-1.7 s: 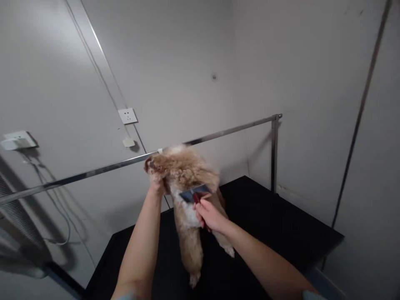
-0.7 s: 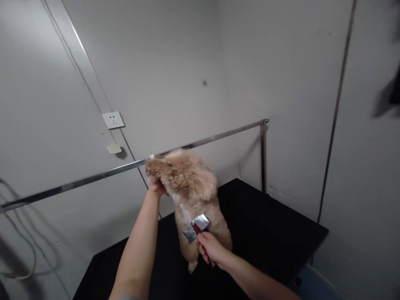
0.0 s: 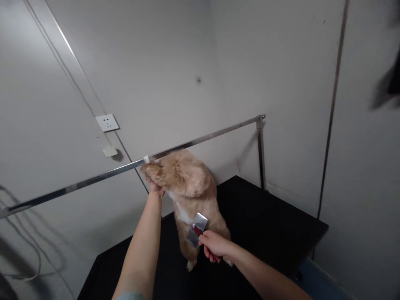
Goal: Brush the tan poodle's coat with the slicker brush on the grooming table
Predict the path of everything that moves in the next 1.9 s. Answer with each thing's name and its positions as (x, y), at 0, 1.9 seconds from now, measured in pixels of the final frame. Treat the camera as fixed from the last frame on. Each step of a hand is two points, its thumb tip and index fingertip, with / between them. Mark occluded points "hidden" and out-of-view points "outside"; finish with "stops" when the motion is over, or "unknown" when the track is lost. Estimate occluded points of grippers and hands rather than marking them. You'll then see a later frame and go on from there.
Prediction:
slicker brush with red handle: (197, 230) (217, 215)
tan poodle: (193, 198) (188, 188)
left hand: (147, 168)/(160, 167) (139, 186)/(150, 172)
right hand: (198, 231)/(198, 236) (216, 219)/(216, 224)

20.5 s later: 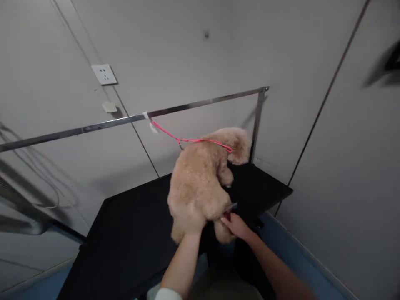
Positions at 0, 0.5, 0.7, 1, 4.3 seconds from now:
slicker brush with red handle: (229, 211) (203, 222) (211, 253) (224, 211) (204, 181)
right hand: (222, 215)/(228, 221) (207, 231)/(207, 226) (217, 263)/(217, 264) (226, 214)/(229, 215) (207, 186)/(205, 196)

